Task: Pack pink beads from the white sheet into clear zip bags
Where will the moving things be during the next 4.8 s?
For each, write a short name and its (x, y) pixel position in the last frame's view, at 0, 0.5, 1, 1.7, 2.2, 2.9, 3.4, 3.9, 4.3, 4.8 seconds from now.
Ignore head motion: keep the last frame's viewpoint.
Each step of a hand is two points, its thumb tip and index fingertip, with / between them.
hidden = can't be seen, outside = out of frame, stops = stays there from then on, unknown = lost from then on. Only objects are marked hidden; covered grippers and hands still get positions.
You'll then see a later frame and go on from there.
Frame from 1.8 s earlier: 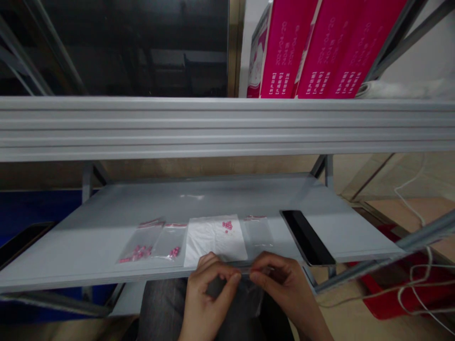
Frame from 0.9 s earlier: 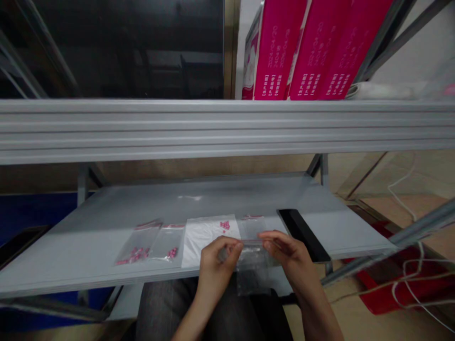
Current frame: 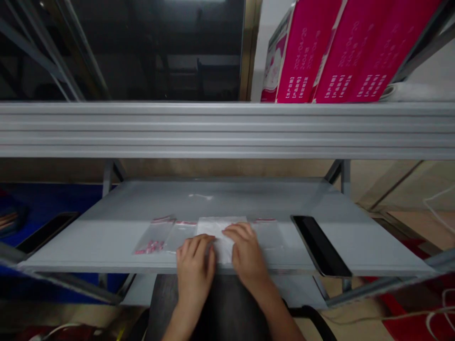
clear zip bag with a few pink beads: (181, 234) (176, 240) (215, 287) (222, 297) (223, 309) (228, 310) (225, 292) (223, 297) (222, 301) (214, 283)
left hand: (211, 247)/(215, 240) (177, 260)/(182, 252) (194, 299)/(200, 300) (227, 311)/(223, 332) (222, 319)/outside (237, 330)/(229, 279) (232, 299)/(227, 275) (235, 314)/(234, 281) (229, 330)/(237, 292) (224, 297)/(225, 268)
right hand: (237, 242)/(222, 232) (210, 250)/(204, 249) (237, 289)/(236, 296) (211, 337)/(228, 332) (223, 325)/(231, 340) (243, 313)/(254, 321) (235, 305)/(234, 295) (236, 319)/(227, 301) (239, 326)/(231, 317) (251, 282)/(242, 261)

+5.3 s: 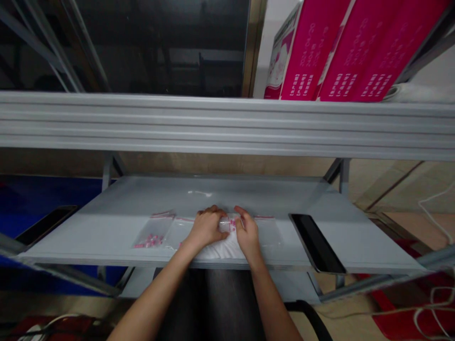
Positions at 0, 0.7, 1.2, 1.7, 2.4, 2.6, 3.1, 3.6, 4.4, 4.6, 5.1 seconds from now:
clear zip bag with a few pink beads: (225, 225) (227, 225) (228, 243) (245, 284) (252, 274) (247, 276) (260, 280) (269, 235) (268, 231) stops
clear zip bag with a few pink beads: (179, 231) (179, 231) (179, 231) (179, 231) (179, 231) (179, 231) (179, 231) (179, 231) (179, 231) (180, 236) (192, 265)
left hand: (225, 232)/(227, 218) (225, 230)/(226, 216) (235, 254)/(226, 228) (236, 258)/(234, 271) (243, 266)/(243, 277) (245, 270)/(245, 280) (252, 266)/(250, 282) (261, 223)/(259, 218) (187, 253)/(187, 241) (180, 256)/(184, 251) (175, 302)/(184, 297)
right hand: (237, 217)/(234, 209) (239, 219)/(233, 210) (237, 244)/(237, 251) (253, 267)/(257, 280) (257, 278)/(253, 265) (251, 271)/(252, 278) (268, 267)/(264, 273) (278, 216)/(267, 215) (198, 256)/(182, 235) (195, 258)/(179, 247) (212, 263)/(216, 273)

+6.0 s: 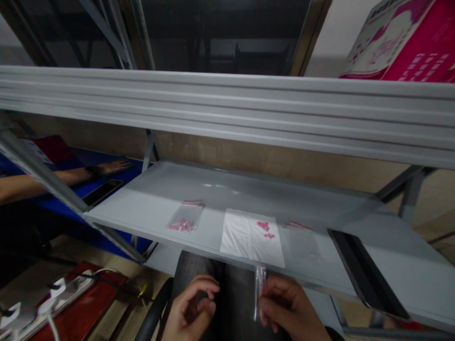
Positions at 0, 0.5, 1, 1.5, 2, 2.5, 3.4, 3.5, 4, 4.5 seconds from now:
clear zip bag with a few pink beads: (259, 292) (251, 303) (242, 313) (246, 309) (245, 309) (240, 287) (258, 231) (257, 230) stops

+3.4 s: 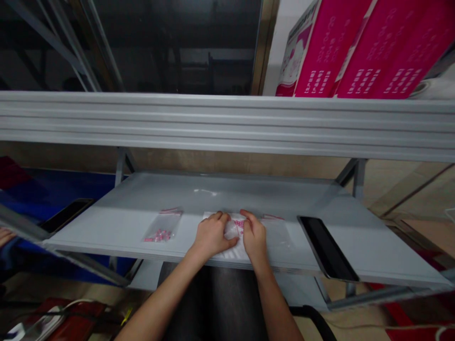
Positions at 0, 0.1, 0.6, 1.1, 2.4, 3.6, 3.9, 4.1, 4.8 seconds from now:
clear zip bag with a few pink beads: (232, 229) (231, 228) (234, 226) (229, 227) (238, 283) (234, 276) (236, 277) (237, 274) (277, 272)
left hand: (234, 238)/(229, 224) (234, 238)/(229, 223) (236, 236)/(230, 221) (233, 228)/(226, 210) (226, 266)/(223, 282) (230, 270)/(234, 280) (225, 264)/(228, 276) (224, 263)/(227, 275) (270, 255)/(270, 269)
right hand: (246, 221)/(239, 212) (246, 223)/(239, 214) (247, 226)/(239, 216) (244, 231)/(245, 223) (251, 277)/(256, 290) (238, 271)/(238, 277) (243, 267)/(245, 273) (243, 264)/(245, 271) (282, 260)/(283, 265)

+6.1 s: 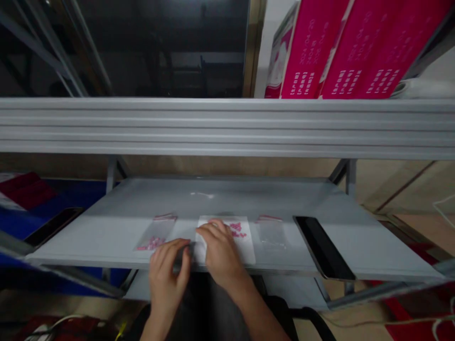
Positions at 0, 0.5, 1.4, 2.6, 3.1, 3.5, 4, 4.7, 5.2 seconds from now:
clear zip bag with pink beads: (156, 233) (164, 232) (211, 294) (209, 307) (208, 309) (205, 294) (202, 299) (198, 312) (192, 262)
left hand: (186, 252)/(190, 246) (162, 246)/(165, 243) (189, 299)/(194, 295) (199, 314)/(189, 334) (218, 322)/(209, 292) (215, 303)/(207, 278) (215, 317)/(212, 285) (201, 295)/(219, 276) (200, 271)/(202, 244)
right hand: (209, 238)/(193, 231) (175, 250)/(161, 240) (227, 291)/(232, 299) (224, 310)/(228, 318) (224, 303)/(228, 316) (210, 308)/(199, 305) (214, 309)/(208, 321) (205, 282)/(201, 298) (235, 246)/(221, 245)

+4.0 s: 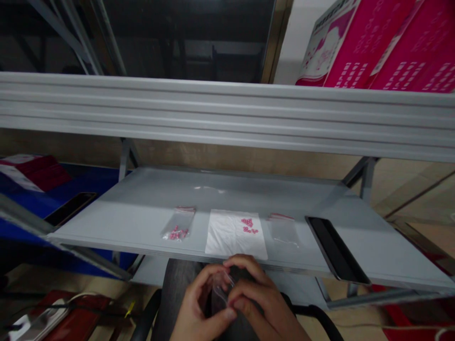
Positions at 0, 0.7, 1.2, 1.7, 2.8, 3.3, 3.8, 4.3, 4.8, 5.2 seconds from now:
clear zip bag with pink beads: (221, 289) (220, 301) (210, 253) (221, 224) (222, 219) (224, 218) (224, 218) (218, 221) (218, 220) (229, 246)
left hand: (233, 306)/(228, 276) (222, 284)/(235, 268) (219, 262)/(218, 236) (221, 229)/(221, 214) (221, 227)/(221, 214) (217, 216)/(221, 213) (216, 216)/(219, 213) (214, 227)/(215, 213) (216, 224)/(216, 212) (232, 255)/(226, 229)
right hand: (234, 299)/(228, 310) (228, 273)/(222, 288) (254, 241)/(238, 238) (231, 208)/(224, 209) (229, 213)/(222, 208) (223, 219)/(220, 207) (224, 221)/(220, 208) (230, 224)/(227, 205) (236, 223)/(233, 207) (237, 250)/(236, 249)

